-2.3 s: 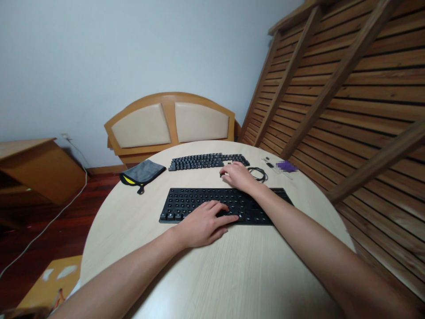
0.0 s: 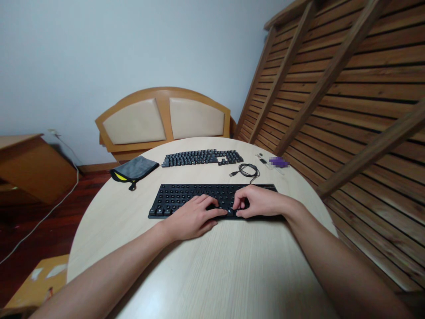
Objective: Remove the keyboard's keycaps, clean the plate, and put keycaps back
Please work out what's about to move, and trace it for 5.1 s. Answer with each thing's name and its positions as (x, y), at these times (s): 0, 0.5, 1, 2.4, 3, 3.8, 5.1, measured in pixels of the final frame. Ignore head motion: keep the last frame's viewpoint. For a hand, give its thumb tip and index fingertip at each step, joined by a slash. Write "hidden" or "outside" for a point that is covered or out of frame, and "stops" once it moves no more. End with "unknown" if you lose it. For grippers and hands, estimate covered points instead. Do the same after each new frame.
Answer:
black keyboard with cable: (219, 201) (219, 201) (219, 201) (199, 216) (193, 217) stops
black modifier keycap: (235, 213) (235, 213) (235, 213) (214, 232) stops
small black keycap: (220, 164) (220, 164) (220, 164) (220, 163) (219, 171) (224, 223) (222, 229)
left hand: (217, 223)/(228, 213) (216, 222)/(227, 214) (217, 222)/(228, 214) (200, 249)/(200, 228) (216, 248)/(217, 213) (211, 243)/(218, 204) (211, 244)/(219, 204)
right hand: (240, 216)/(236, 213) (238, 217)/(235, 214) (238, 218)/(236, 215) (222, 165)/(219, 163) (220, 172)/(218, 171) (227, 227)/(221, 224) (227, 231)/(222, 232)

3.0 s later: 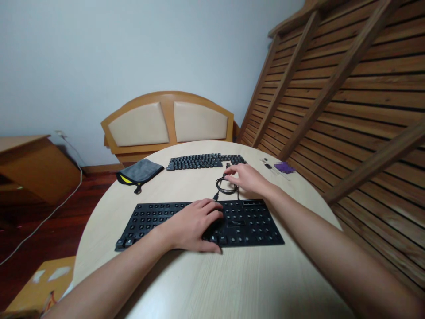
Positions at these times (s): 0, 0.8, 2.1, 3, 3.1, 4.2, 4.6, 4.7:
black keyboard with cable: (201, 223) (199, 222) (199, 222) (192, 213) stops
small black keycap: (224, 175) (231, 230) (229, 236) (221, 224) stops
small black keycap: (229, 168) (229, 168) (229, 168) (229, 168) (229, 168) (236, 194) (236, 205) (235, 206)
left hand: (223, 256)/(223, 219) (217, 251)/(224, 210) (218, 252)/(225, 210) (220, 238)/(227, 208) (224, 237)/(228, 208) stops
right hand: (226, 177)/(224, 176) (235, 234)/(227, 230) (234, 238)/(229, 239) (231, 188)/(227, 186) (233, 178)/(230, 174) (242, 192)/(239, 194) (240, 202)/(233, 201) (240, 205)/(232, 203)

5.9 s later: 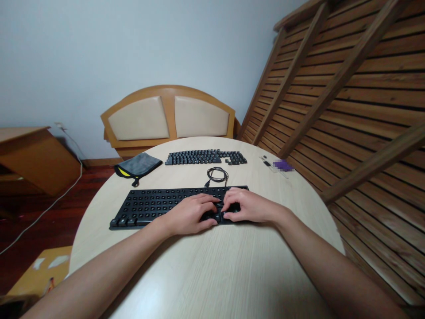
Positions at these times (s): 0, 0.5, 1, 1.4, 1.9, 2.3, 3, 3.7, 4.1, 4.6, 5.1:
small black keycap: (230, 163) (230, 163) (230, 163) (230, 163) (230, 163) (230, 163) (230, 163) (230, 175) (230, 208) (229, 214) (229, 216)
right hand: (225, 217)/(222, 216) (225, 217)/(223, 216) (225, 219)/(224, 217) (226, 219)/(227, 218) (227, 218)/(226, 218) (224, 219)/(225, 219) (231, 175)/(230, 168) (232, 176)/(230, 175) (232, 210)/(227, 209) (231, 216)/(226, 214) (231, 220)/(227, 217)

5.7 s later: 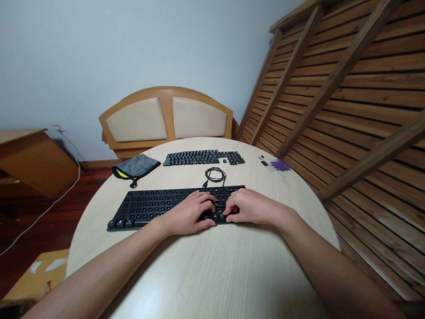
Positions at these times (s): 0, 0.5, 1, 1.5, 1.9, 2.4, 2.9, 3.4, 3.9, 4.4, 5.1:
wide black keycap: (234, 163) (234, 163) (234, 163) (234, 163) (233, 163) (238, 174) (240, 187) (238, 207) (239, 212) (239, 214) (240, 218)
right hand: (229, 219)/(225, 220) (228, 219)/(224, 220) (231, 216)/(231, 224) (234, 181)/(232, 179) (234, 170)/(234, 160) (239, 177)/(238, 176) (241, 188)/(236, 187) (239, 209)/(235, 208) (239, 216)/(234, 213) (238, 217)/(234, 215) (237, 221)/(234, 217)

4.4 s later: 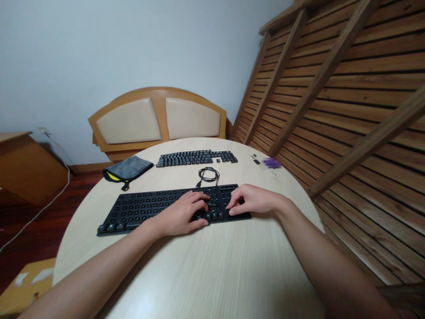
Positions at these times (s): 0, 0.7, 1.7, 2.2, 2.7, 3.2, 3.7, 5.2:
small black keycap: (232, 161) (232, 161) (233, 161) (234, 166) (235, 184) (231, 212) (231, 215) (231, 216)
left hand: (207, 223)/(207, 214) (207, 223)/(208, 214) (208, 223)/(208, 214) (207, 224)/(207, 214) (208, 227)/(206, 211) (211, 229)/(223, 215) stops
right hand: (230, 215)/(227, 213) (230, 219)/(227, 215) (233, 169)/(234, 159) (234, 169)/(231, 166) (236, 186)/(232, 185) (234, 215)/(230, 214) (235, 218)/(230, 217) (235, 221)/(232, 221)

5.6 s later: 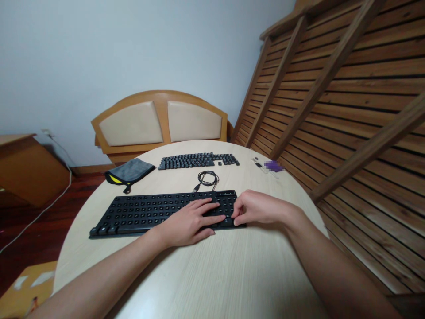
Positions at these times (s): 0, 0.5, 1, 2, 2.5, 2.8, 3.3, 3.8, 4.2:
long black keycap: (238, 163) (238, 163) (238, 163) (238, 164) (241, 165) (242, 176) (242, 190) (243, 192) (246, 195)
right hand: (237, 225)/(236, 226) (236, 225)/(235, 225) (236, 226)/(235, 225) (235, 170)/(235, 165) (241, 173)/(241, 170) (242, 183)/(242, 182) (251, 190)/(241, 184) (246, 198)/(237, 190) (249, 202)/(238, 190)

